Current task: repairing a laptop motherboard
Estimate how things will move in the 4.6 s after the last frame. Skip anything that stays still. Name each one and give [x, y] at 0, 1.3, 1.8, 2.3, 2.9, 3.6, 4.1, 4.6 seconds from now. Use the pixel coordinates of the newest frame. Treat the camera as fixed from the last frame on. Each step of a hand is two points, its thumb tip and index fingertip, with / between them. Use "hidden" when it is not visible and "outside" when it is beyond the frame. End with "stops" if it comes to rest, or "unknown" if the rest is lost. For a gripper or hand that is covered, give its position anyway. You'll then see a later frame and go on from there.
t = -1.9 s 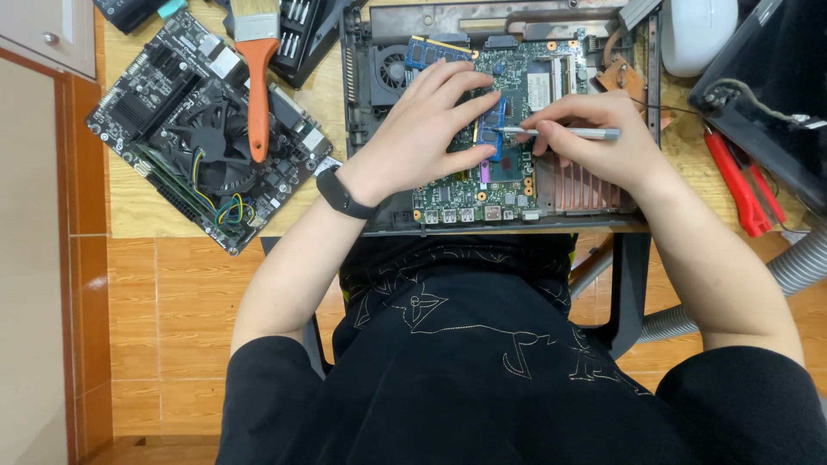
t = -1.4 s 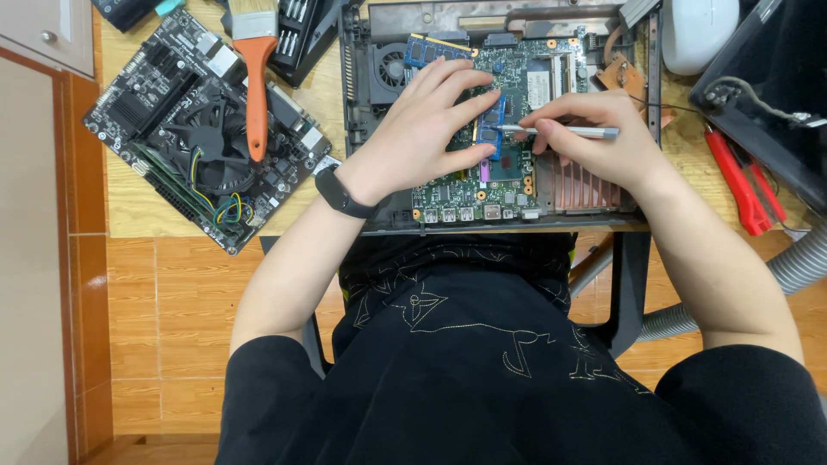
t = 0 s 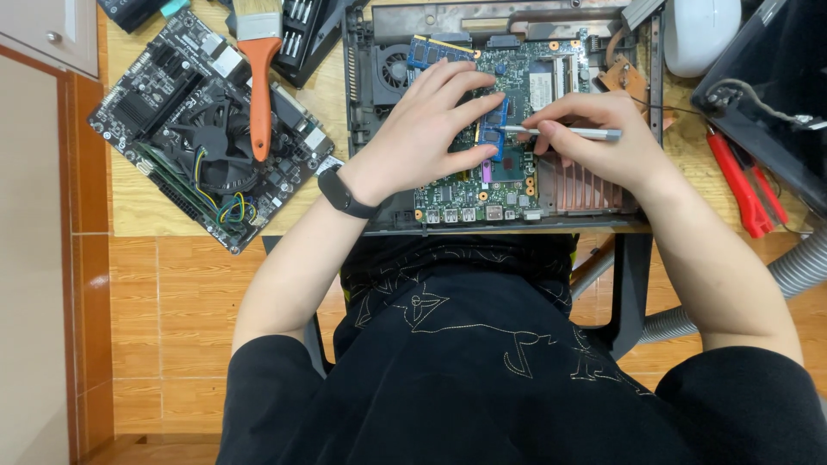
silver precision screwdriver: [562, 132] [580, 126] [575, 127] [574, 128] [573, 130] [576, 126] stops
right hand: [544, 129]/[530, 127] [561, 117]/[550, 122] [554, 122]/[543, 122] [552, 123]/[541, 123] [553, 125]/[542, 124] [557, 119]/[545, 120] stops

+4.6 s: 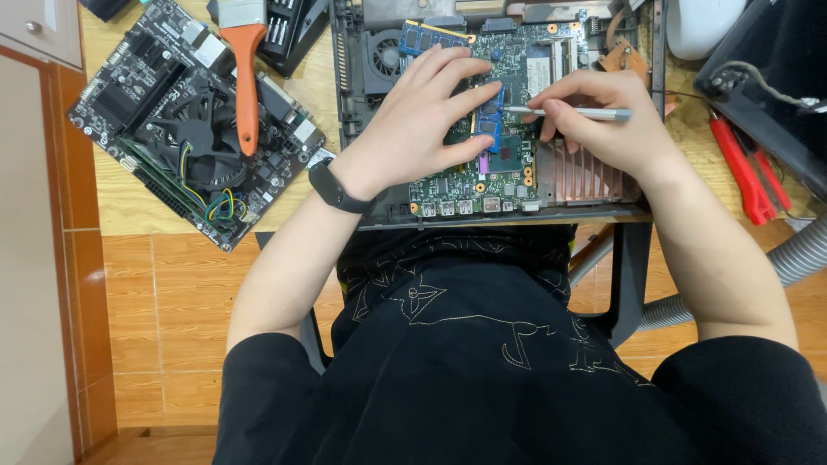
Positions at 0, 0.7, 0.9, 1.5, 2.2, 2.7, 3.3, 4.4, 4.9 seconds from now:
silver precision screwdriver: [569, 111] [574, 108] [573, 107] [572, 110] [588, 103] [589, 104] [575, 107] [585, 105] [558, 132]
blue RAM module: [488, 119] [487, 115] [488, 118] [469, 148] [461, 148] [473, 109] [479, 107] [463, 130] [472, 129]
left hand: [486, 140]/[495, 85] [487, 139]/[494, 74] [492, 147]/[493, 79] [485, 146]/[495, 113] [479, 170]/[507, 124] [456, 89]/[466, 62] [469, 126]/[467, 87] [464, 96]/[476, 82] [470, 114]/[481, 93]
right hand: [549, 108]/[537, 106] [555, 97]/[541, 101] [558, 96]/[543, 100] [557, 99]/[541, 103] [573, 88]/[561, 94] [573, 88]/[559, 93] [554, 110]/[548, 93] [565, 100]/[556, 97] [537, 139]/[525, 126]

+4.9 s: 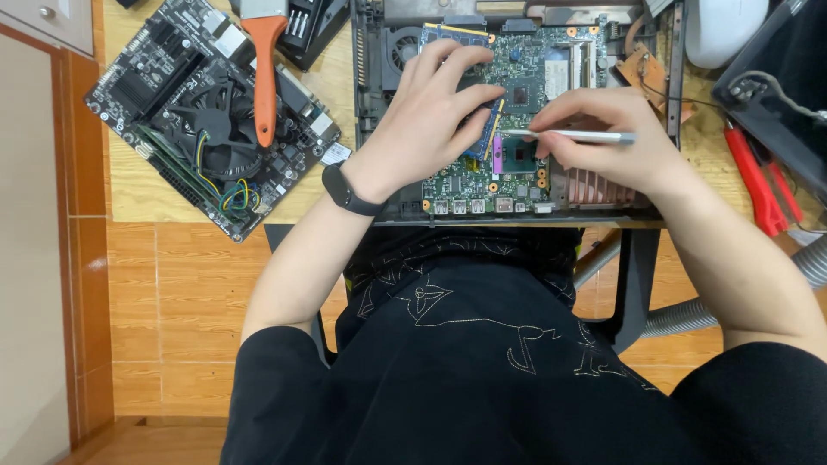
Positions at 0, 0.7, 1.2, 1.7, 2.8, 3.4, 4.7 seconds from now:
silver precision screwdriver: [571, 134] [606, 112] [594, 111] [590, 107] [586, 103] stops
blue RAM module: [485, 129] [493, 114] [511, 103] [510, 101] [505, 102] stops
left hand: [484, 114]/[495, 93] [504, 158]/[519, 51] [505, 135]/[508, 67] [501, 122]/[511, 68] stops
right hand: [550, 141]/[538, 128] [587, 97]/[583, 109] [569, 112]/[562, 102] [565, 108]/[559, 99] [561, 104]/[554, 95] stops

